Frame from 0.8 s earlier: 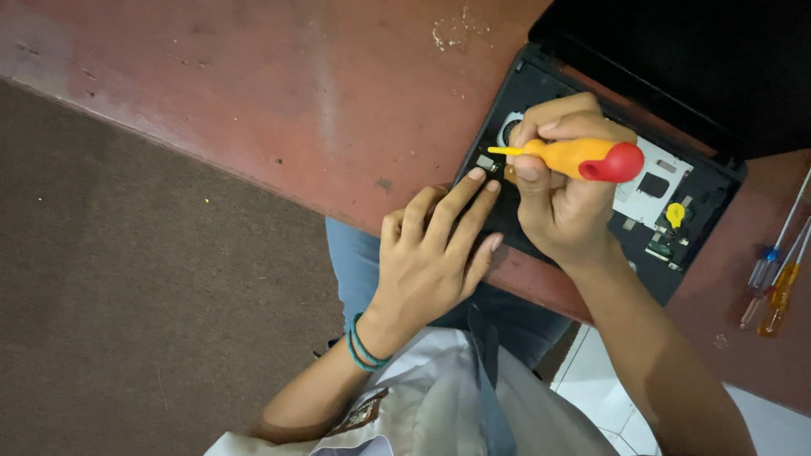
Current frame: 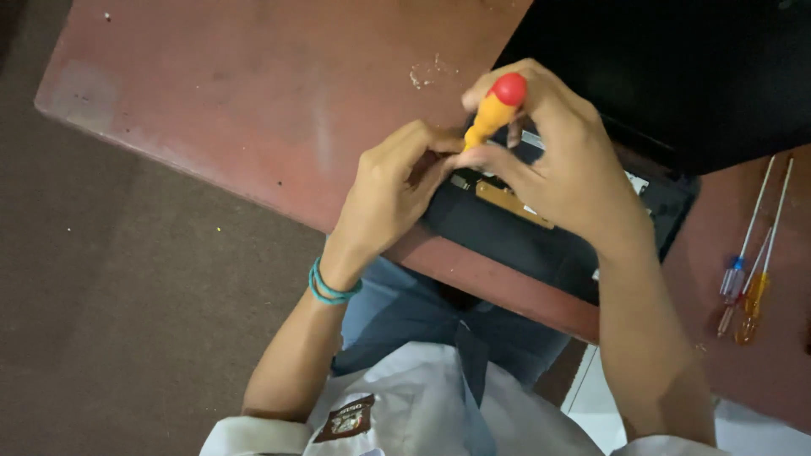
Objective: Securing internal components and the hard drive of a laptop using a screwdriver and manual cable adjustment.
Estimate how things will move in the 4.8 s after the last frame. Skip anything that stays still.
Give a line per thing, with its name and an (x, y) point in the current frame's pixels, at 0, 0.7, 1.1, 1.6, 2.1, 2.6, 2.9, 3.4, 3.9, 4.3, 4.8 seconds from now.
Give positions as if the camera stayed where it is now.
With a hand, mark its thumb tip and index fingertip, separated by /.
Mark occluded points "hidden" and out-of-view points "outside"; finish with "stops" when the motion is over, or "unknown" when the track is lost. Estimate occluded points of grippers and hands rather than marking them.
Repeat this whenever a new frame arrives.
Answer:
yellow screwdriver with red cap: (492, 114) (463, 140) (483, 141) (474, 136) (474, 140) (480, 140) (496, 134) (450, 138) (618, 94) (681, 64) (740, 58)
left hand: (457, 156)/(461, 155) (454, 146)/(472, 159) (482, 164)/(470, 129) (481, 179)/(472, 131) (477, 170)/(473, 128) (465, 149)/(467, 87) (474, 152)/(481, 136) (443, 146)/(449, 122) unknown
right hand: (452, 155)/(471, 107) (532, 143)/(505, 91) (469, 172)/(503, 122) (458, 148)/(482, 114) (483, 149)/(481, 126) (510, 133)/(492, 117) (483, 152)/(519, 120) (443, 147)/(459, 119) (586, 110)/(683, 62) (659, 68)/(775, 14) (768, 46)/(753, 30)

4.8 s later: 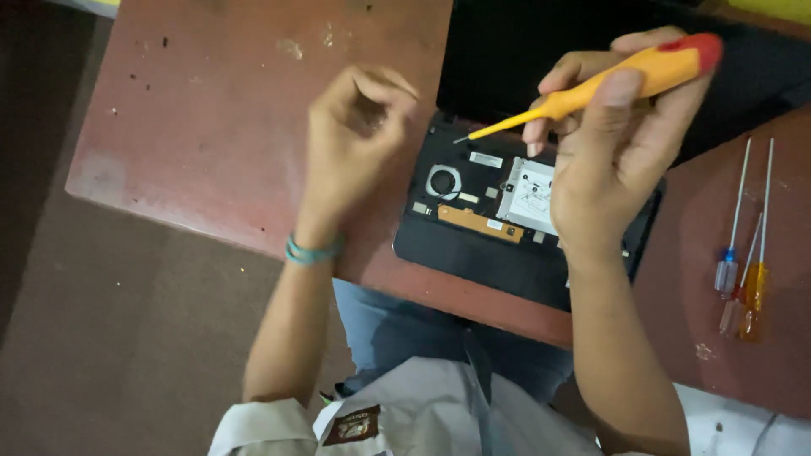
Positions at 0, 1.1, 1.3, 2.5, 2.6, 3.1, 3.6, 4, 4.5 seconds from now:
yellow screwdriver with red cap: (606, 86) (573, 107) (571, 113) (485, 126) (482, 126) (470, 133) (486, 130) (454, 127) (461, 126)
left hand: (408, 102)/(389, 107) (440, 171)/(418, 150) (441, 171)/(420, 152) (426, 158)/(423, 136) (426, 158)/(424, 137) (425, 158)/(426, 139) (447, 168)/(447, 161) (449, 166)/(448, 136) (446, 149)/(447, 97)
right hand: (617, 77)/(618, 58) (572, 98)/(589, 73) (558, 107)/(583, 76) (455, 135)/(483, 102) (453, 137)/(479, 102) (437, 148)/(468, 111) (448, 142)/(495, 93) (446, 135)/(460, 86) (441, 120)/(496, 116)

